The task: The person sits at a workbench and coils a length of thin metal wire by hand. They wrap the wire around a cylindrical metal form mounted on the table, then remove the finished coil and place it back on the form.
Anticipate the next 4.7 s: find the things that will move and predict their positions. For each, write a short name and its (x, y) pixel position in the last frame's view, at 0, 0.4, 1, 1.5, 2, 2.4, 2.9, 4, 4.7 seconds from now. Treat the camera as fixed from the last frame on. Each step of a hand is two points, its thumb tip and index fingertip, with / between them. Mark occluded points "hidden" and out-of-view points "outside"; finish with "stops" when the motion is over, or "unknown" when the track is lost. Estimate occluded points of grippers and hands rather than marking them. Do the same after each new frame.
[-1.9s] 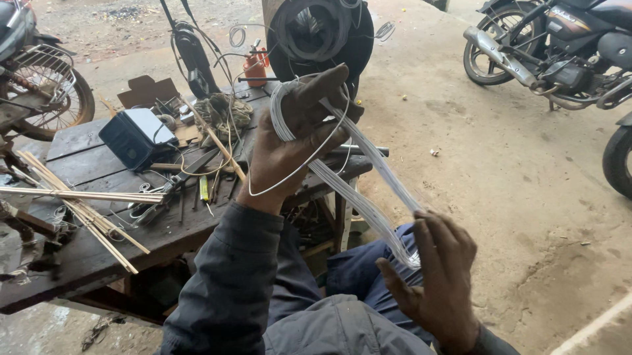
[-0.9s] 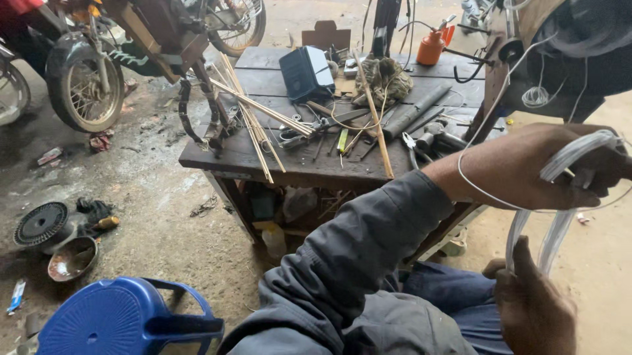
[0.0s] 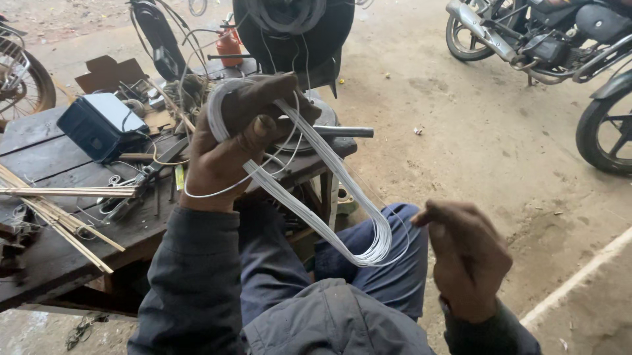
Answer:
coil of white wire: (308, 187) (305, 185) (328, 224) (336, 221) (335, 206) (333, 217) (333, 217) (351, 200) (352, 196)
left hand: (264, 123)/(277, 86) (263, 135)/(282, 93) (254, 102)/(302, 91) (255, 93)/(332, 87) (294, 108)/(348, 101) (292, 112)/(350, 116) (265, 79)/(340, 88) (289, 130)/(262, 89) (273, 48)/(279, 19)
right hand: (423, 225)/(422, 203) (375, 218)/(374, 189) (397, 182)/(408, 150) (345, 190)/(311, 173) (336, 162)/(358, 140) (353, 171)/(348, 142) (355, 167)/(342, 151) (348, 144)/(364, 140) (355, 139)/(368, 135)

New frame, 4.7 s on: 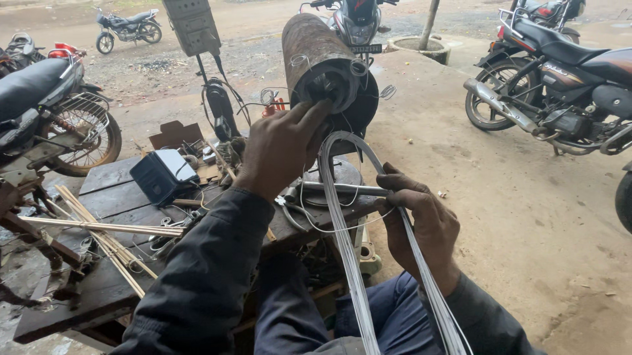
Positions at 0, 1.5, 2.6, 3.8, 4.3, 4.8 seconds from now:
coil of white wire: (377, 247) (378, 238) (367, 237) (338, 205) (341, 186) (343, 191)
left hand: (318, 127)/(324, 108) (349, 192)/(308, 143) (335, 153)/(324, 149) (306, 141)/(305, 129) (304, 148)/(298, 119) (313, 150)/(290, 114)
right hand: (380, 198)/(391, 195) (377, 175)/(391, 179) (364, 169)/(378, 168) (357, 155)/(355, 140) (351, 132)/(348, 123) (359, 133)/(354, 120)

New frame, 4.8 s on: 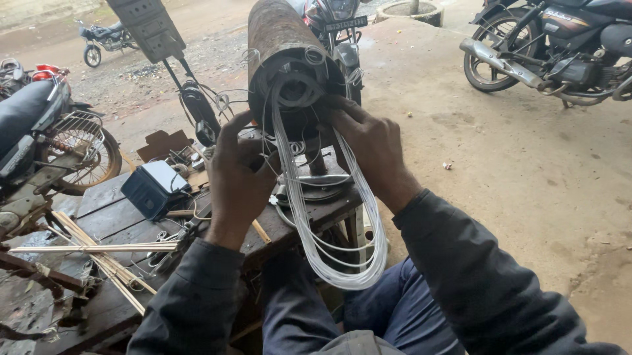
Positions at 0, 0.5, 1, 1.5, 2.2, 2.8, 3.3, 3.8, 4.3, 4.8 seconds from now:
coil of white wire: (321, 192) (322, 190) (319, 179) (312, 192) (342, 158) (315, 151) (309, 161) (329, 137) (324, 137) (319, 123)
left hand: (283, 152)/(253, 117) (265, 143)/(258, 137) (271, 174)/(287, 130) (266, 161)/(275, 152) (283, 132)/(280, 130) (263, 150)/(274, 130) (274, 137)/(280, 128) (275, 117)/(268, 123) (264, 123)/(262, 109) (262, 115)/(261, 112)
right hand: (329, 127)/(322, 114) (323, 121)/(320, 108) (314, 114)/(313, 99) (328, 126)/(315, 112) (333, 118)/(318, 97) (324, 108)/(324, 97) (326, 111)/(316, 99) (323, 115)/(332, 89) (311, 117)/(315, 105) (317, 99)/(319, 89)

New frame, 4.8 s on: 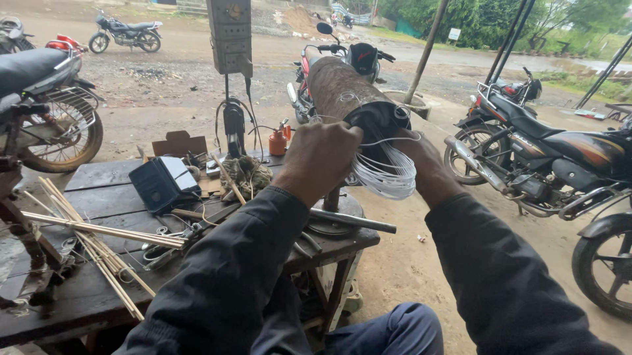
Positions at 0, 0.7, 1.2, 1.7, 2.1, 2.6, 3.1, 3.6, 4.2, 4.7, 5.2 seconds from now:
coil of white wire: (383, 168) (376, 186) (371, 188) (376, 165) (365, 182) (362, 177) (365, 191) (379, 187) (376, 189) (382, 187) (384, 179)
left hand: (348, 149)/(348, 146) (344, 155)/(353, 146) (344, 156)/(348, 151) (347, 157)/(346, 148) (343, 154)/(346, 151) (342, 155)/(344, 154) (336, 179)/(351, 168) (373, 177)/(376, 159) (365, 170)/(379, 161) (416, 235)/(387, 176) (411, 224)/(399, 176)
right hand: (379, 149)/(381, 142) (382, 166)/(399, 140) (373, 173)/(373, 142) (378, 150)/(372, 154) (371, 162)/(380, 153) (373, 159)/(384, 153) (386, 178)/(391, 145) (400, 161)/(387, 144) (397, 151)/(375, 144) (390, 153)/(375, 148) (383, 171)/(382, 151)

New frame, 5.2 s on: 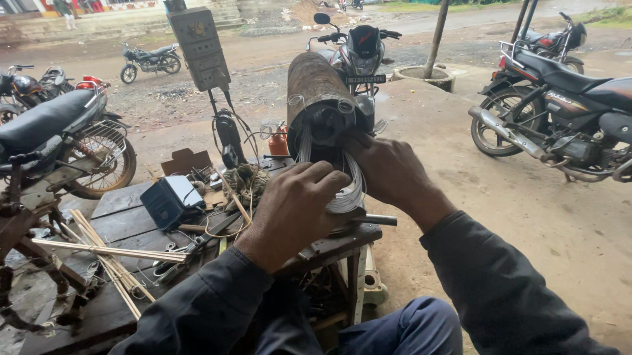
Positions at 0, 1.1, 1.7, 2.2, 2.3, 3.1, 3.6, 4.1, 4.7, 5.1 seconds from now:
coil of white wire: (341, 177) (342, 173) (332, 189) (334, 186) (331, 187) (338, 179) (330, 187) (333, 184) (324, 182) (329, 175)
left hand: (367, 224)/(348, 173) (375, 236)/(367, 173) (295, 193)/(320, 150) (303, 176)/(313, 157) (301, 179)/(314, 156) (297, 169)/(294, 157) (299, 174)/(316, 152) (306, 152)/(300, 145) (290, 163)/(306, 141) (299, 152)/(297, 151)
right hand: (347, 167)/(343, 146) (344, 173)/(342, 140) (337, 183)/(338, 158) (337, 171)/(343, 156) (336, 170)/(343, 158) (351, 160)/(351, 150) (341, 168)/(343, 156) (346, 176)/(345, 158) (347, 174)/(342, 155) (346, 167)/(344, 150)

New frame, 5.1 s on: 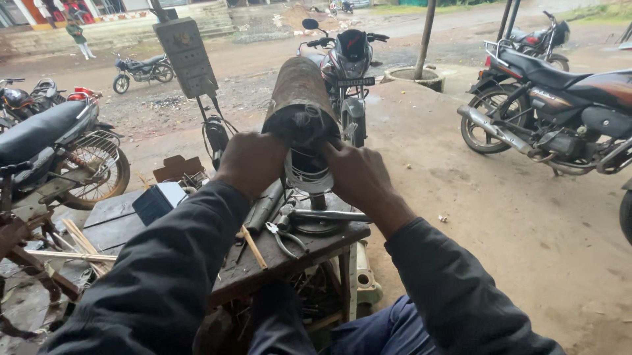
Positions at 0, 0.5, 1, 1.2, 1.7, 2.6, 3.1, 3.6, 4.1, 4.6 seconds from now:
coil of white wire: (309, 173) (312, 186) (305, 201) (308, 202) (311, 195) (310, 192) (319, 186) (319, 173) (329, 154) (339, 141)
left hand: (281, 153)/(279, 151) (276, 167)/(283, 159) (280, 162)/(285, 148) (277, 167)/(284, 153) (277, 163)/(281, 149) (275, 151)/(282, 144) (294, 166)/(292, 148) (281, 164)/(279, 149) (269, 154)/(272, 142) (295, 128)/(299, 124)
right hand: (325, 165)/(322, 148) (335, 188)/(319, 159) (328, 207)/(323, 166) (332, 210)/(328, 167) (336, 199)/(332, 159) (333, 191)/(322, 159) (335, 176)/(330, 148) (314, 165)/(320, 155) (338, 127)/(329, 126) (329, 194)/(331, 176)

